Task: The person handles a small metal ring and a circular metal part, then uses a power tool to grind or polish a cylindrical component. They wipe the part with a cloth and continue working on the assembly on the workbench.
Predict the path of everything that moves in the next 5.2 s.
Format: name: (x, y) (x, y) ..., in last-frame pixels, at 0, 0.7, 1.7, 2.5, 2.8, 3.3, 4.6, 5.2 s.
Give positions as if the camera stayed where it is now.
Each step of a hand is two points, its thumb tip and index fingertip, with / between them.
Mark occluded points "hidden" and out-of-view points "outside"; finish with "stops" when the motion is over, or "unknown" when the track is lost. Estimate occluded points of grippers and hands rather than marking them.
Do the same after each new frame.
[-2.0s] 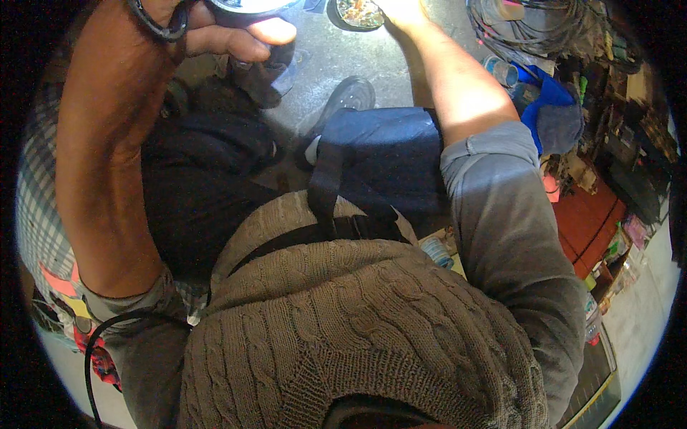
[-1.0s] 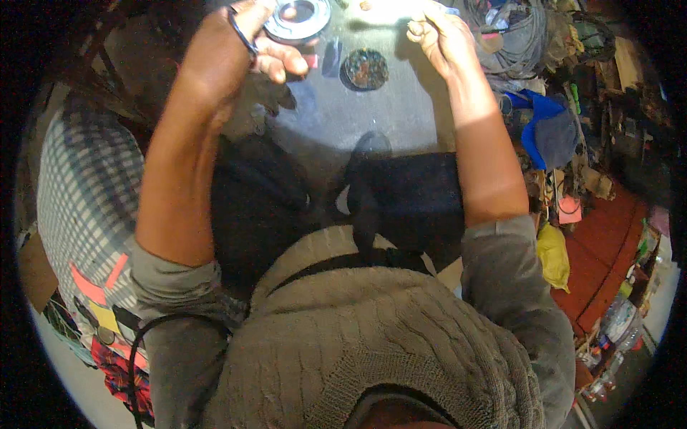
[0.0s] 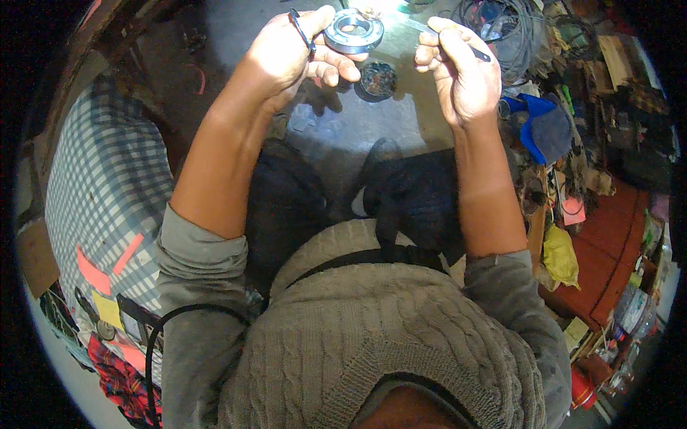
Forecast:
steel ball bearing: (353, 31) outside (351, 21) (353, 32) (364, 47) (369, 43) (353, 63) (352, 49)
thin black seal ring: (302, 32) (278, 25) (304, 38) (310, 46) (319, 52) (297, 48) (323, 56) (314, 52)
thin metal blade spatula: (435, 33) (420, 54) hidden (384, 108) (384, 108) (384, 108) (384, 108) hidden
left hand: (337, 8)/(355, 40) outside/(321, 4) (324, 11)/(348, 17) (325, 14)/(334, 29) (340, 19)/(343, 38) (349, 20)/(361, 55) (355, 28)/(350, 50) (344, 24)/(347, 46)
right hand: (450, 35)/(432, 24) (425, 54)/(417, 49) (395, 47)/(372, 5) (407, 72)/(375, 30) (415, 51)/(377, 16) (408, 46)/(378, 21) (374, 42)/(346, 12) (404, 65)/(370, 29)

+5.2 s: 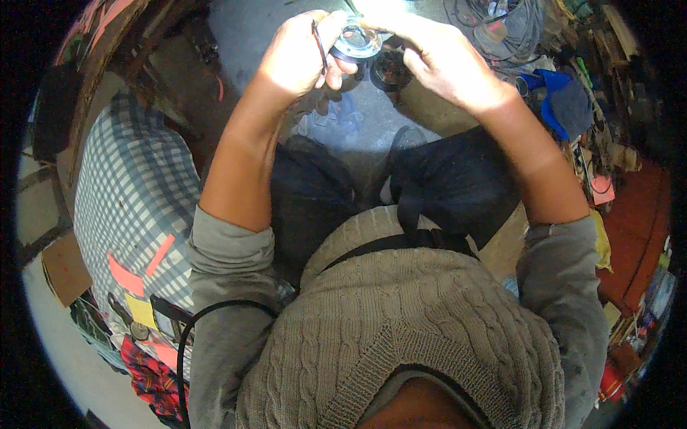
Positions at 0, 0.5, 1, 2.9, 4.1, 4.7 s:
steel ball bearing: (355, 40) (364, 59) (348, 40) (352, 41) (371, 40) (367, 63)
left hand: (342, 17)/(350, 38) (359, 20)/(367, 53) (340, 12)/(351, 37) (343, 14)/(360, 36) (350, 17)/(368, 45) (360, 20)/(378, 57)
right hand: (407, 48)/(368, 18) (415, 52)/(386, 28) (421, 63)/(383, 32) (407, 75)/(370, 41) (413, 51)/(386, 28) (415, 53)/(385, 24)

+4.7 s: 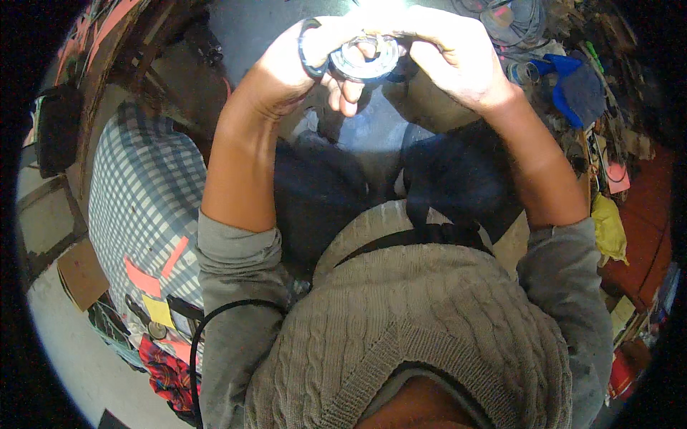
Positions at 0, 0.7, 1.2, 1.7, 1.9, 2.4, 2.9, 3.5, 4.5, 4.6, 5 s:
steel ball bearing: (365, 57) (338, 14) (310, 23) (322, 29) (324, 29) (324, 30) (325, 8) (337, 13) (358, 25) (358, 25) (367, 30)
thin black seal ring: (311, 48) (307, 41) (275, 39) (281, 47) (286, 44) (289, 42) (289, 45) (333, 6) (358, 23) (358, 24) (367, 29)
left hand: (353, 13)/(377, 50) (321, 2)/(334, 14) outside/(320, 0) (324, 3)/(331, 9) (320, 1)/(329, 18) (324, 1)/(332, 16) outside/(326, 7) (320, 2)/(345, 6) (331, 12)/(354, 17) (333, 15)/(354, 17) (340, 14)/(362, 26)
right hand: (415, 42)/(380, 15) (418, 28)/(393, 3) (380, 112)/(377, 88) (380, 84)/(397, 66) (388, 99)/(401, 75) (396, 95)/(397, 71) (372, 46)/(368, 30) outside (379, 7)/(362, 1) (377, 5)/outside (374, 6)/(360, 6)

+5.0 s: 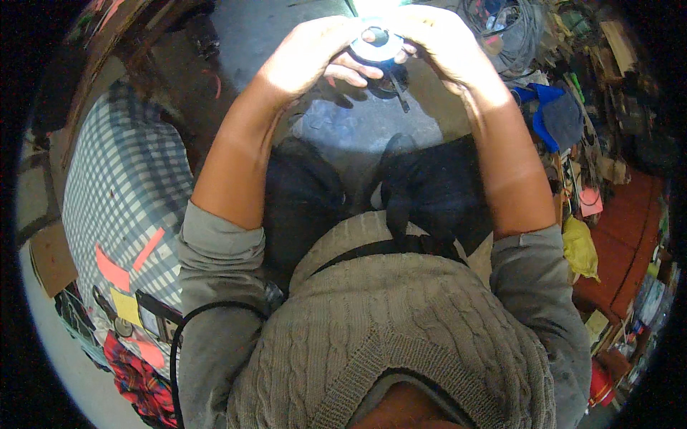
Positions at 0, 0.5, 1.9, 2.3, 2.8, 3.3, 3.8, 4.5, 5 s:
steel ball bearing: (376, 43) (366, 38) (302, 31) (275, 35) hidden hidden hidden (319, 32) (296, 36)
thin black seal ring: (376, 42) (366, 37) (302, 31) (275, 35) hidden hidden hidden hidden hidden
blue-grey cloth rag: (327, 121) (327, 121) (319, 125) (313, 40) (287, 39) (299, 23) (304, 32) (334, 45) (317, 20)
left hand: (355, 24)/(370, 39) (358, 22)/(369, 34) (293, 25)/(304, 31) (262, 16)/(276, 26) (265, 25)/(288, 28) (274, 15)/(304, 21) (287, 22)/(299, 32) (303, 30)/(308, 39) (280, 14)/(307, 22)
right hand: (387, 22)/(373, 19) (384, 22)/(368, 20) (343, 142)/(344, 132) (337, 35)/(330, 40) (284, 63)/(283, 18) (290, 33)/(310, 4) (302, 55)/(308, 20) (338, 16)/(340, 16) (311, 29)/(319, 6)

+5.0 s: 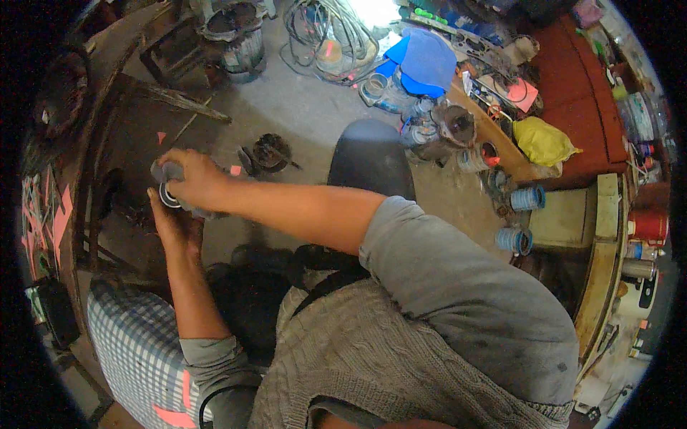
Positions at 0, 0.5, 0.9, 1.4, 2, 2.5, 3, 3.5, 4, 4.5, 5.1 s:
steel ball bearing: (170, 194) (177, 189) (183, 184) (191, 178) (201, 170) (199, 166) (204, 163) (176, 164) (189, 172) (209, 180) (210, 163)
blue-grey cloth rag: (172, 175) (161, 204) (171, 190) (207, 177) (233, 174) (229, 180) (252, 147) (263, 111) (314, 59) (308, 91) (300, 141)
left hand: (150, 188)/(172, 174) (145, 204)/(165, 184) (147, 202)/(171, 180) (175, 179)/(195, 169) (173, 178)/(202, 163) (196, 174)/(212, 178) (199, 171)/(197, 157) (172, 173)/(172, 164) (179, 167)/(188, 161) (206, 167)/(204, 160) (198, 170)/(188, 160)
right hand: (172, 185)/(166, 164) (176, 226)/(158, 213) (169, 206)/(165, 185) (190, 164)/(183, 147) (199, 140)/(195, 125) (190, 148)/(191, 136) (211, 83)/(215, 85) (230, 33)/(218, 26) (306, 33)/(307, 22) (225, 185)/(186, 172) (205, 180)/(206, 153)

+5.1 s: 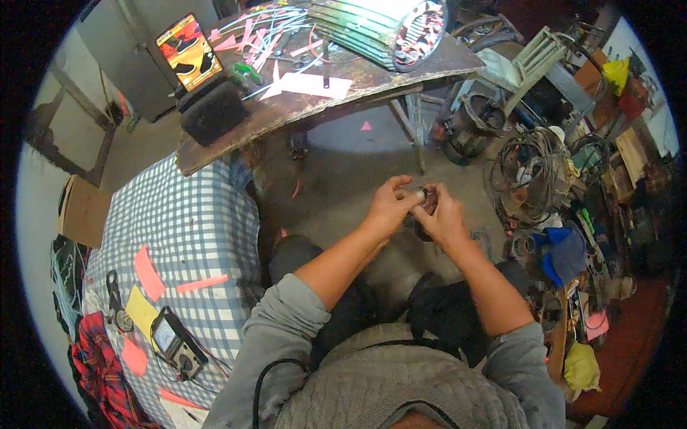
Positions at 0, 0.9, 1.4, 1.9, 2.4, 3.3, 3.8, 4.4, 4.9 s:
steel ball bearing: (425, 198) (423, 198) (421, 201) (423, 192) (419, 195) (453, 47) hidden hidden hidden
left hand: (420, 194)/(410, 178) (437, 221)/(413, 166) (422, 193)/(403, 167) (421, 190)/(406, 164) (418, 185)/(402, 167) (412, 197)/(393, 181) (414, 204)/(396, 189) (301, 169)/(294, 175) (286, 163)/(281, 168)
right hand: (413, 204)/(425, 189) (425, 187)/(413, 192) (422, 183)/(411, 199) (410, 191)/(410, 186) (410, 207)/(425, 175) (454, 49)/(459, 46) (451, 49)/(456, 31) (455, 228)/(450, 213) (455, 223)/(453, 213)

